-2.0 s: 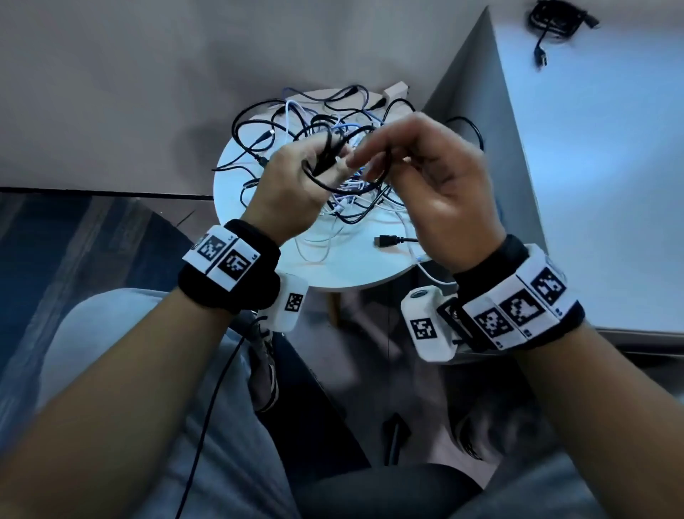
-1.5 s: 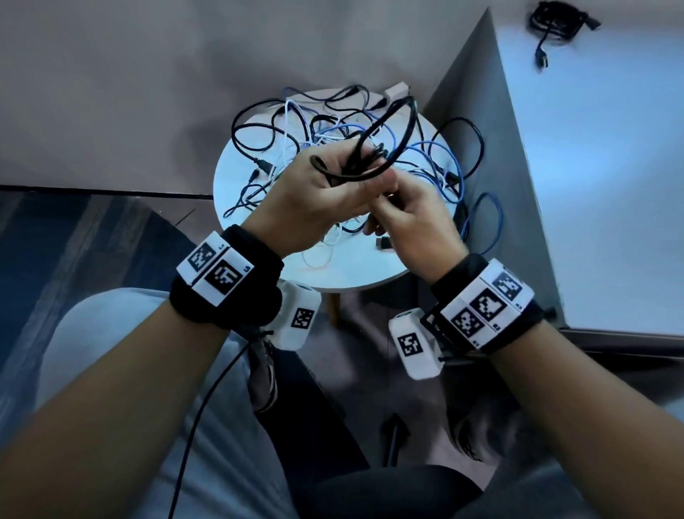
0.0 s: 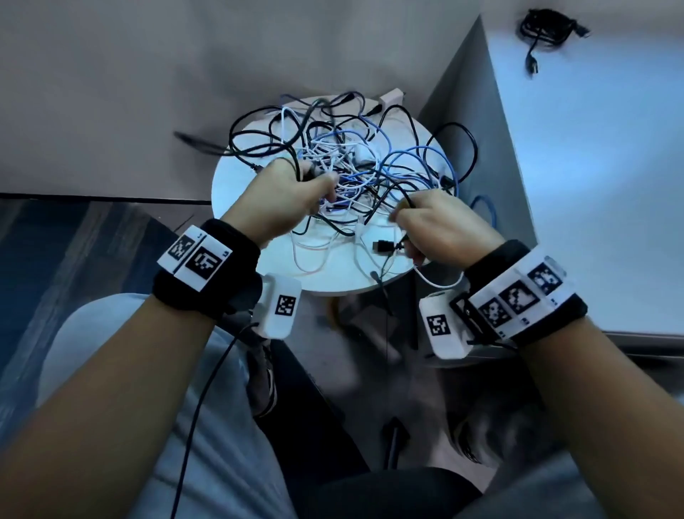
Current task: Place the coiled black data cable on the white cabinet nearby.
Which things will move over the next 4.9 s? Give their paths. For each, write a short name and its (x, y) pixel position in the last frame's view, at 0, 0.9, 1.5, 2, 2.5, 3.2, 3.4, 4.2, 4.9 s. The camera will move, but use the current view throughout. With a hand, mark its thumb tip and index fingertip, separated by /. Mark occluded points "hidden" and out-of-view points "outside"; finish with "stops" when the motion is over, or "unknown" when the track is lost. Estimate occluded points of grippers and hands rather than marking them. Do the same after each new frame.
thin black USB cable: (294, 166) (339, 205) (352, 179) (302, 174) (369, 198) (354, 205) (367, 203) (356, 199) (363, 216)
left hand: (335, 176)/(327, 199) (340, 172)/(340, 206) (344, 146)/(381, 182) (291, 116)/(324, 116) (361, 154)/(375, 193) (361, 179)/(368, 218) (360, 164)/(375, 204) (357, 156)/(355, 205) (353, 139)/(355, 190)
right hand: (409, 224)/(396, 230) (353, 189)/(359, 208) (376, 165)/(383, 196) (333, 230)/(345, 253) (393, 150)/(401, 155) (384, 191)/(373, 192) (385, 149)/(388, 157) (383, 196)/(373, 201) (374, 153)/(360, 193)

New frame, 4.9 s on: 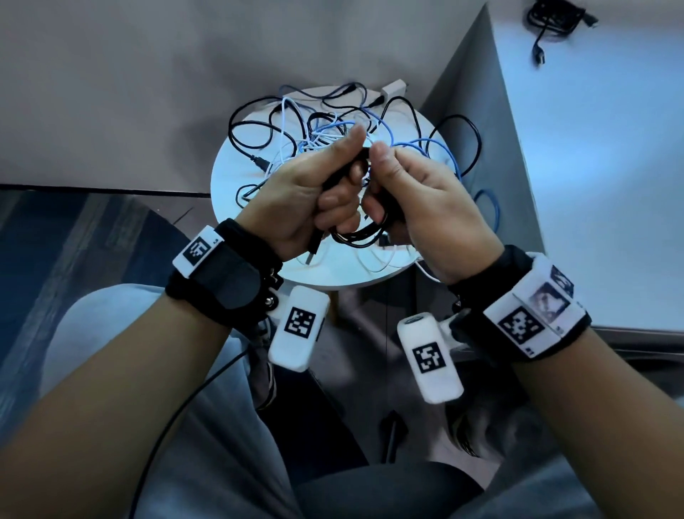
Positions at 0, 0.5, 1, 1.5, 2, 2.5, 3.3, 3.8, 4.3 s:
thin black USB cable: (366, 209) (363, 212) (373, 198) (368, 189) (355, 186) (371, 211) (370, 188) stops
left hand: (356, 128)/(357, 181) (364, 159)/(339, 193) (364, 194)/(353, 203) (377, 203)/(372, 170) (351, 177)/(358, 175) (366, 151)/(351, 201) (348, 137)/(360, 153) (351, 133)/(358, 154) (345, 140)/(350, 155)
right hand: (377, 144)/(363, 184) (377, 170)/(385, 202) (391, 162)/(404, 180) (382, 158)/(392, 184) (367, 174)/(372, 204) (389, 154)/(393, 187) (400, 168)/(390, 164) (376, 178)/(374, 167) (381, 152)/(362, 167)

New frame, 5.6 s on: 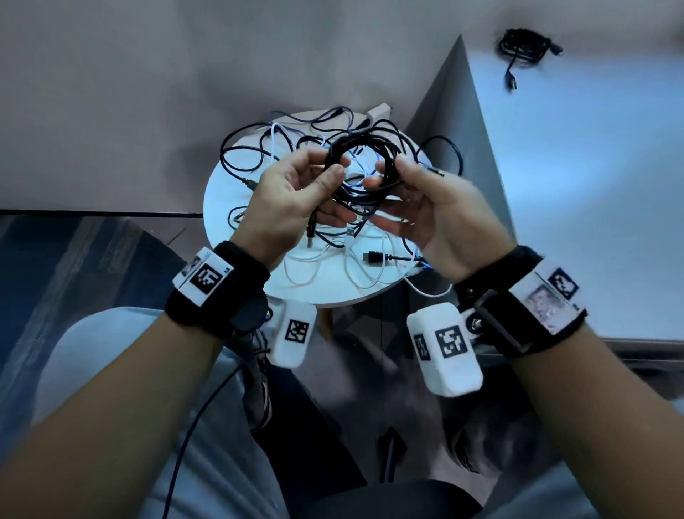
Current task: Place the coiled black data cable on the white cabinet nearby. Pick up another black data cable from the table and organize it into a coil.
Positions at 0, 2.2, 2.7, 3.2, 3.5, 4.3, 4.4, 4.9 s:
thin black USB cable: (361, 169) hidden (589, 61) stops
thick black HDMI cable: (379, 258) (379, 258) (379, 258) (379, 258) (379, 258) (379, 258) (381, 260) (358, 242)

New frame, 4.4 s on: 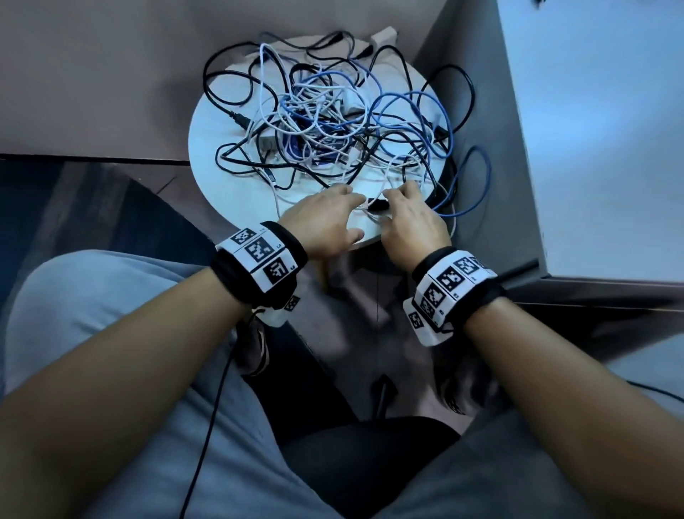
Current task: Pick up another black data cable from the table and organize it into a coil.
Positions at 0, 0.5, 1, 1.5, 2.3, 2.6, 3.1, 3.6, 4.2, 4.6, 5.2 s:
thick black HDMI cable: (379, 204) (356, 183) (336, 127) (334, 113) (378, 131) (390, 105) (364, 147) (352, 122) (391, 106) (379, 181) (367, 148)
left hand: (362, 229)/(364, 194) (355, 205)/(354, 181) (359, 142)/(360, 144) (274, 48)/(286, 71) (345, 172)/(343, 163) (313, 158)/(331, 142) (317, 121)/(321, 121) (343, 134)/(358, 138) (318, 141)/(321, 134) (334, 151)/(329, 162) (344, 145)/(344, 133)
right hand: (386, 216)/(388, 202) (355, 194)/(360, 182) (361, 146)/(360, 108) (356, 173)/(366, 145) (391, 54)/(391, 99) outside/(438, 35) (387, 68)/(408, 114) (351, 144)/(353, 108) (452, 25)/(455, 60) (388, 80)/(396, 89) (364, 149)/(370, 148)

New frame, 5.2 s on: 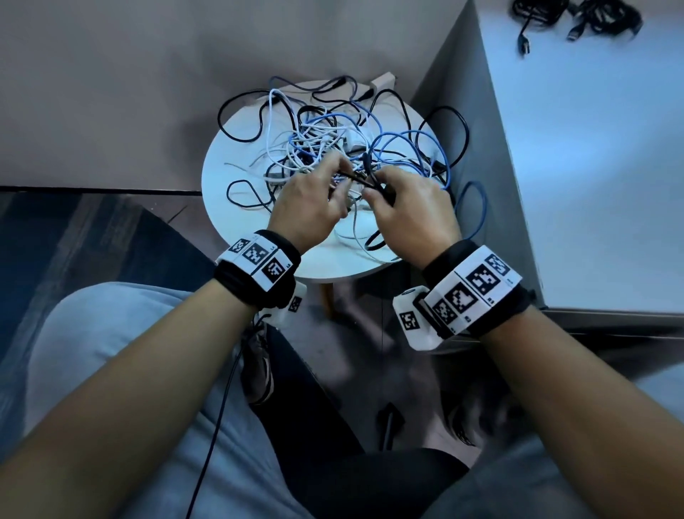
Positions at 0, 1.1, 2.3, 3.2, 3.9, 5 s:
thick black HDMI cable: (369, 184) (354, 186) (331, 194) (368, 180) (372, 175) (340, 196)
left hand: (348, 182)/(348, 171) (305, 161)/(320, 155) (316, 123)/(343, 127) (343, 137)/(370, 169) (324, 119)/(383, 135) (349, 167)/(330, 206)
right hand: (366, 187)/(371, 186) (347, 212)/(359, 180) (342, 204)/(339, 223) (383, 125)/(370, 147) (393, 139)/(357, 168) (333, 201)/(350, 199)

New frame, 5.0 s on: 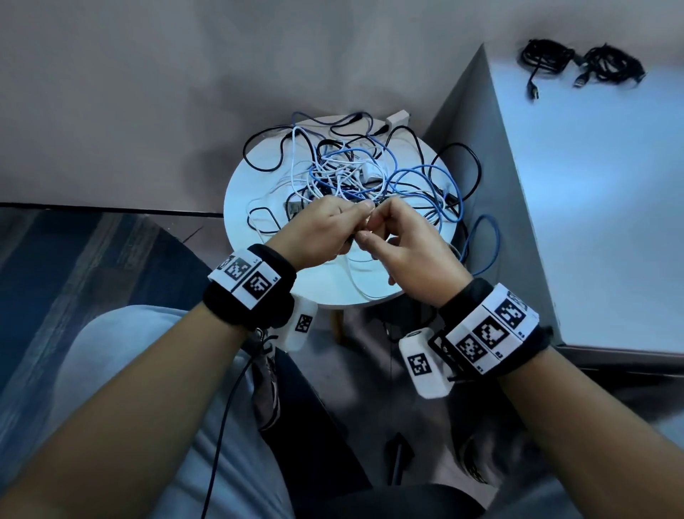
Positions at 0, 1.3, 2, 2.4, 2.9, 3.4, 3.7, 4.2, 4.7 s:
thick black HDMI cable: (361, 229) (374, 242) (382, 212) (335, 207) (378, 200) (383, 229) (371, 254) (342, 245) (375, 241)
left hand: (370, 201)/(351, 238) (362, 171)/(372, 215) (346, 151)/(358, 187) (350, 164)/(370, 156) (375, 200)/(375, 210) (361, 170)/(348, 216) (366, 170)/(363, 211) (338, 174)/(340, 209) (367, 181)/(372, 229)
right hand: (355, 233)/(371, 232) (390, 189)/(392, 219) (405, 172)/(396, 206) (339, 270)/(341, 261) (394, 216)/(419, 125) (387, 187)/(368, 197) (397, 182)/(379, 205) (329, 278)/(349, 191) (389, 201)/(385, 216)

